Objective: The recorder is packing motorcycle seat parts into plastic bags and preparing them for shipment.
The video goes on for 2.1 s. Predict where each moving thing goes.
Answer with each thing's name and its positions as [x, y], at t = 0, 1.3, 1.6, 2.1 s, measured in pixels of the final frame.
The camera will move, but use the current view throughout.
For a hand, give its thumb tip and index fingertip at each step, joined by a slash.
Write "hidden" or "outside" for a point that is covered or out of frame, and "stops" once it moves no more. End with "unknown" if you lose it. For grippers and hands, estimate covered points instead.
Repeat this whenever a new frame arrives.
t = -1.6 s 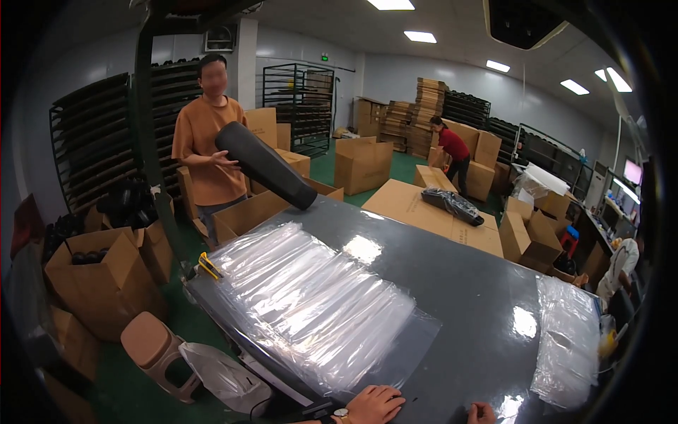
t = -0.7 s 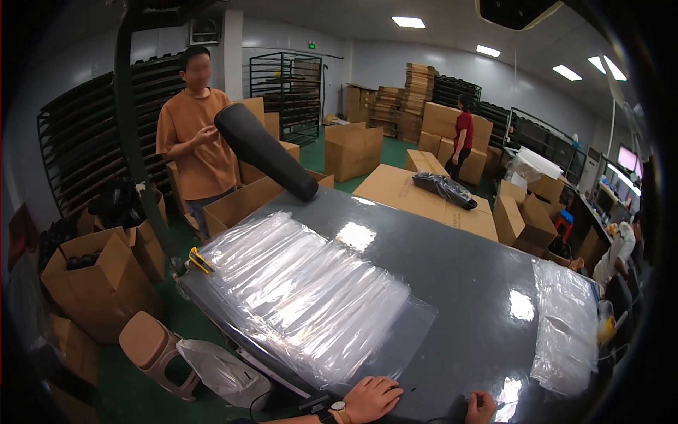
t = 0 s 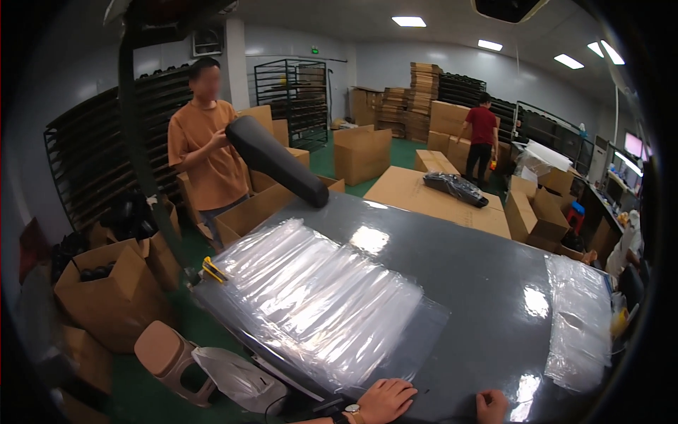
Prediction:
left hand: [412, 401]/[416, 392] [295, 258]/[283, 222] [271, 218]/[262, 190] [308, 254]/[296, 229]
right hand: [481, 394]/[484, 390] outside outside outside

